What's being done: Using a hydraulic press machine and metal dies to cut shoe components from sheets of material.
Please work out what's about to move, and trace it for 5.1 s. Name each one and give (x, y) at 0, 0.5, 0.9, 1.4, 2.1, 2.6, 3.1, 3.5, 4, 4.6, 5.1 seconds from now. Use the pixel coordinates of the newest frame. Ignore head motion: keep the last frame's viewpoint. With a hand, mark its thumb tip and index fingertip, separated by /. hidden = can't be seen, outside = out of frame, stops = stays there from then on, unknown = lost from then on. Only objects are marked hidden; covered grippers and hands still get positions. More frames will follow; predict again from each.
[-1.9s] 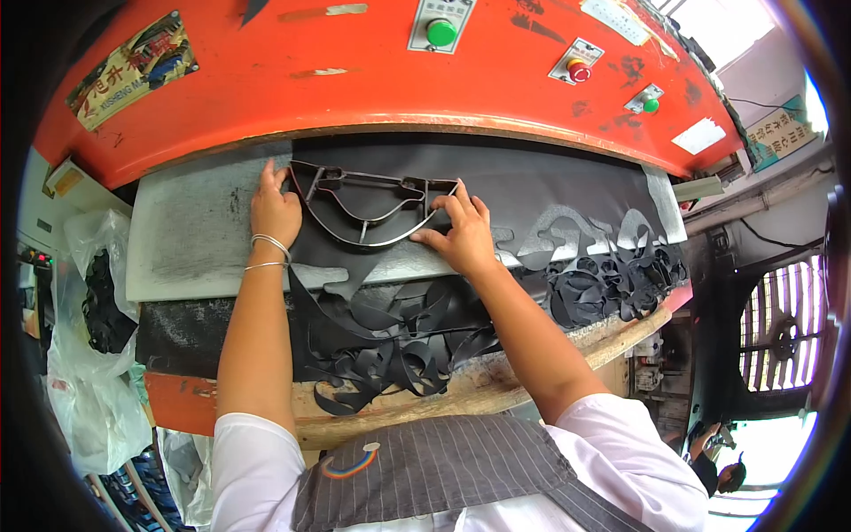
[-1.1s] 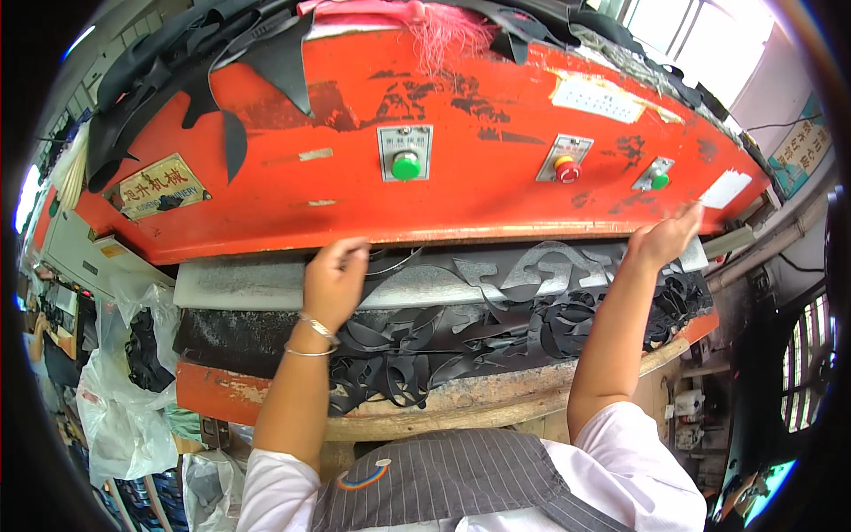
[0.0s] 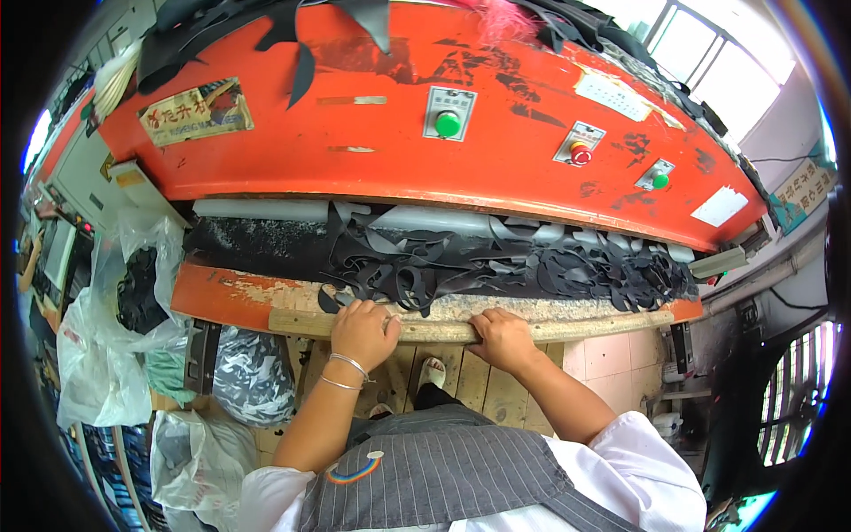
large curved metal cutting die: hidden (370, 215) (394, 209) (441, 208) (427, 223) (419, 223) hidden hidden hidden (428, 205) (406, 233)
black material sheet with cutouts: (465, 253) (466, 258) (466, 258) (466, 258) (466, 258) (479, 270) (514, 272) (514, 272) (493, 267) (499, 252) (499, 252)
sliding press table with white board: (432, 273) (418, 287) (418, 287) (418, 287) (418, 287) (439, 293) (474, 292) (474, 292) (442, 286) (449, 295) (449, 295)
left hand: (394, 320)/(386, 321) (366, 269)/(361, 258) (354, 259)/(351, 240) (368, 217)/(363, 199) (354, 216)/(352, 209) (348, 219)/(346, 212) (447, 162)/(446, 161) (423, 262)/(397, 276) (386, 351)/(378, 353) (377, 233)/(377, 234) (378, 190)/(397, 196)
right hand: (472, 349)/(476, 327) (375, 229)/(357, 220) (356, 191)/(360, 183) (480, 195)/(484, 197) (471, 246)/(486, 209) (467, 250)/(479, 212) (688, 186)/(683, 182) (584, 222)/(592, 208) (433, 369)/(433, 358) (446, 202)/(474, 179) (421, 196)/(407, 165)

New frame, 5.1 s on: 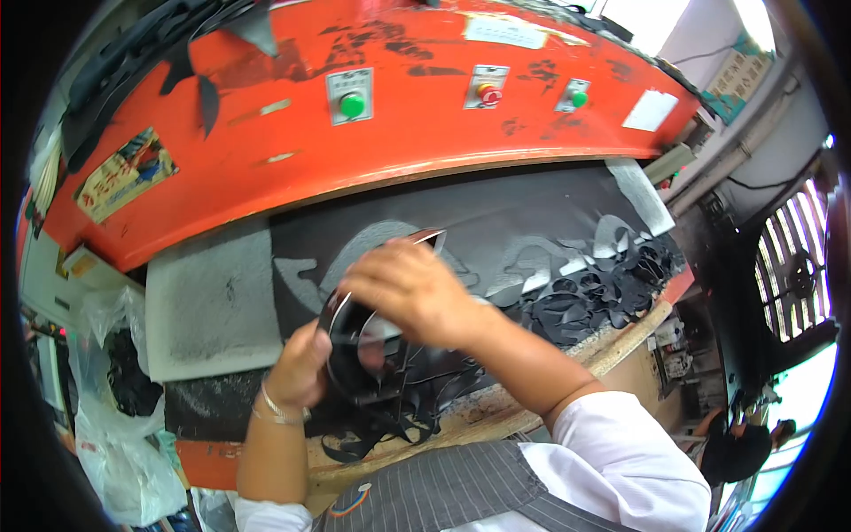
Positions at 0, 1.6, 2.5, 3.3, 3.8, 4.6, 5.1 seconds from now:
large curved metal cutting die: (372, 326) (494, 225) hidden hidden (483, 237) (508, 204) (518, 194)
black material sheet with cutouts: (479, 273) (479, 273) (479, 273) (476, 288) (464, 285) stops
sliding press table with white board: (432, 326) (432, 326) (432, 326) (447, 322) (463, 321) stops
left hand: (324, 331)/(349, 311) (455, 276)/(444, 264) (416, 224)/(395, 252) (537, 414)/(526, 421) (495, 300)/(480, 280) (449, 244)/(441, 225) (444, 235)/(439, 228)
right hand: (380, 308)/(348, 282) (510, 254)/(515, 229) (641, 145)/(661, 144) (564, 401)/(558, 386) (454, 257)/(443, 256) (520, 185)/(521, 185) (547, 223)/(543, 190)

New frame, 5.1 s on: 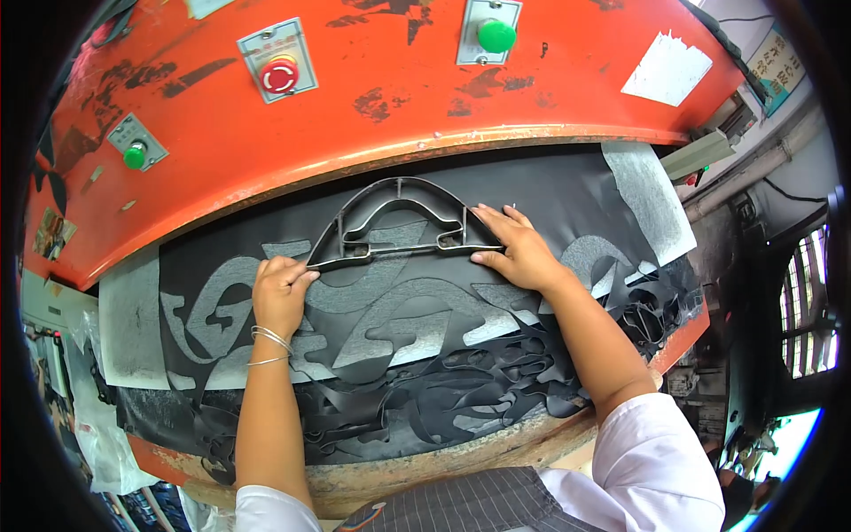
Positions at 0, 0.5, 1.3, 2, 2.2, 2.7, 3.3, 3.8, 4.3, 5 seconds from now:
large curved metal cutting die: (403, 226) (401, 233) hidden hidden (416, 240) (405, 288) (554, 241) (533, 210) (540, 207) (546, 211)
black material sheet with cutouts: (406, 313) (402, 318) (415, 388) (436, 333) (425, 313) (448, 300) (448, 300) (448, 300) (448, 300) (432, 300)
sliding press table with white board: (399, 359) (402, 361) (375, 431) (434, 383) (435, 357) (504, 343) (504, 343) (504, 343) (504, 343) (457, 340)
left hand: (315, 275)/(310, 265) (315, 278)/(310, 265) (172, 356)/(179, 378) (422, 481)/(410, 480) (426, 474)/(413, 472) (278, 344)/(276, 317) (530, 286)/(539, 254) (495, 267)/(484, 250) (494, 265)/(485, 253) (500, 268)/(492, 255)
right hand: (475, 261)/(477, 209) (475, 259)/(477, 209) (517, 264)/(529, 256) (475, 485)/(469, 468) (450, 323)/(459, 268) (460, 287)/(446, 221) (553, 359)/(553, 265) (572, 246)/(550, 213) (562, 250)/(566, 210) (570, 248)/(583, 227)

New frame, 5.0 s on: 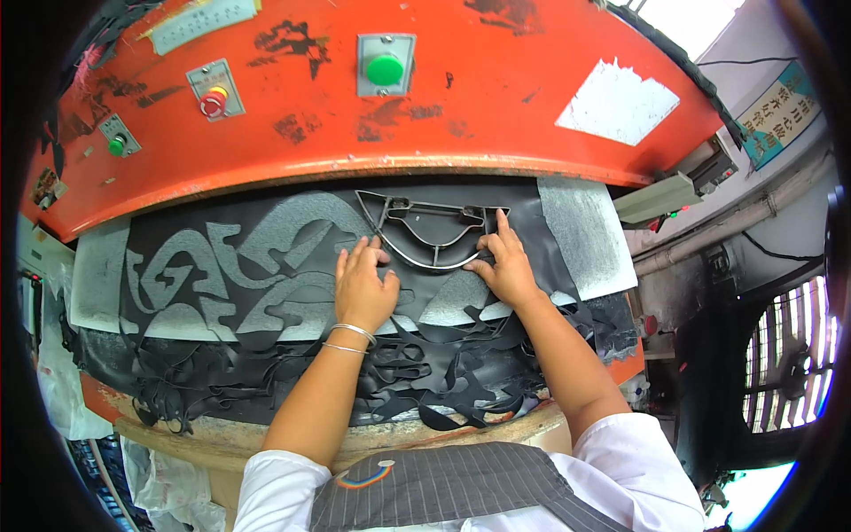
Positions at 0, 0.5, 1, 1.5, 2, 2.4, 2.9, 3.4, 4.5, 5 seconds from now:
large curved metal cutting die: (433, 227) (421, 279) (413, 256) (408, 240) (404, 229) (444, 209) (462, 205) (466, 212) (462, 215) hidden
black material sheet with cutouts: (339, 293) (336, 315) (336, 315) (355, 319) (381, 289) (381, 289) (381, 289) (381, 289) (359, 300) (357, 358)
sliding press table with white board: (352, 332) (339, 343) (339, 343) (370, 330) (370, 327) (370, 327) (370, 327) (370, 327) (373, 330) (384, 388)
left hand: (388, 273)/(382, 261) (80, 247)/(98, 246) (314, 426)/(305, 429) (383, 445)/(365, 441) (406, 314)/(390, 279) (407, 310)/(391, 277) (378, 237)/(371, 215) (376, 230)/(371, 219) (372, 237)/(366, 221) (94, 242)/(65, 242)
right hand: (469, 266)/(484, 248) (390, 203)/(427, 166) (423, 450)/(429, 420) (442, 443)/(436, 422) (366, 246)/(354, 241) (394, 188)/(389, 182) (504, 197)/(505, 197) (518, 255)/(526, 212) (517, 254)/(528, 209) (352, 193)/(401, 153)

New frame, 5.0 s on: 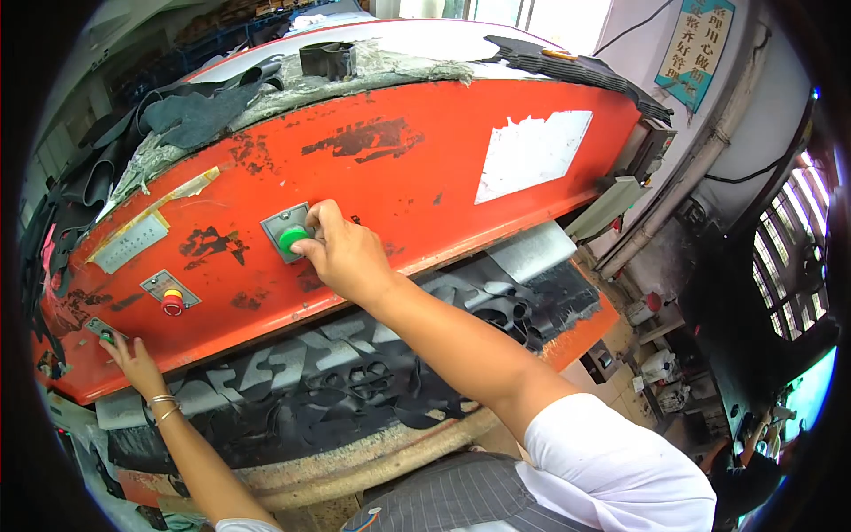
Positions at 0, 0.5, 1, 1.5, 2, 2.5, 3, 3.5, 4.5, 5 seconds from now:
large curved metal cutting die: hidden hidden hidden (398, 248) (434, 389) (321, 476) outside outside outside (293, 493)
stack of black cut pieces: hidden hidden hidden hidden (424, 398) (358, 489) outside outside outside outside
black material sheet with cutouts: (326, 366) (350, 387) (338, 350) (311, 337) stops
sliding press table with white board: (352, 386) (376, 398) (365, 361) (339, 365) stops
left hand: (126, 339)/(99, 340) (380, 467)/(375, 459) (391, 467)/(387, 462) (411, 410)/(413, 408) (369, 365)/(425, 371) (326, 515)/(336, 485) outside outside outside outside
right hand: (292, 255)/(314, 222) (431, 467)/(421, 444) (443, 455)/(432, 441) (420, 271)/(421, 225) (465, 361)/(439, 354) (392, 530)/(357, 479) outside outside outside (312, 513)/(331, 509)

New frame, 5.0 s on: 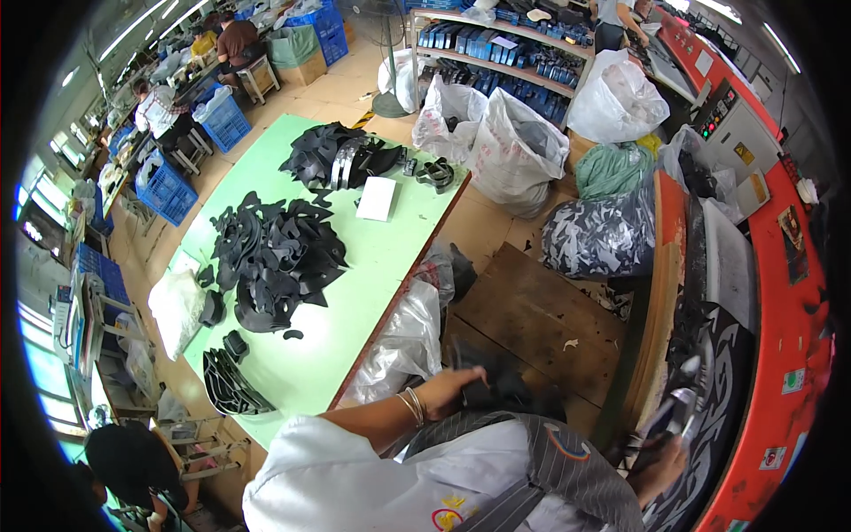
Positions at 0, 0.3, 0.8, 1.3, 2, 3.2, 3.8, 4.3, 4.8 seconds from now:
large curved metal cutting die: (675, 406) (702, 422) (649, 389) (694, 390) stops
stack of black cut pieces: (495, 376) (363, 260) hidden hidden hidden hidden hidden hidden hidden
black material sheet with cutouts: (711, 399) (711, 399) (711, 399) (711, 399) (711, 399) (711, 399) (711, 399) (694, 469) (693, 483)
sliding press table with white board: (698, 332) (698, 332) (698, 332) (698, 332) (698, 332) (698, 332) (698, 332) (676, 482) (682, 490)
left hand: (484, 375)/(485, 387) (342, 243)/(362, 245) (448, 160)/(448, 157) (679, 405)/(686, 402) (670, 408)/(671, 403) (671, 380)/(671, 376) (678, 406)/(676, 392) (696, 381)/(704, 374) (770, 318)/(779, 293)
right hand: (683, 438)/(666, 442) (693, 447)/(695, 449) (622, 373)/(639, 370) (615, 527)/(613, 531) unknown

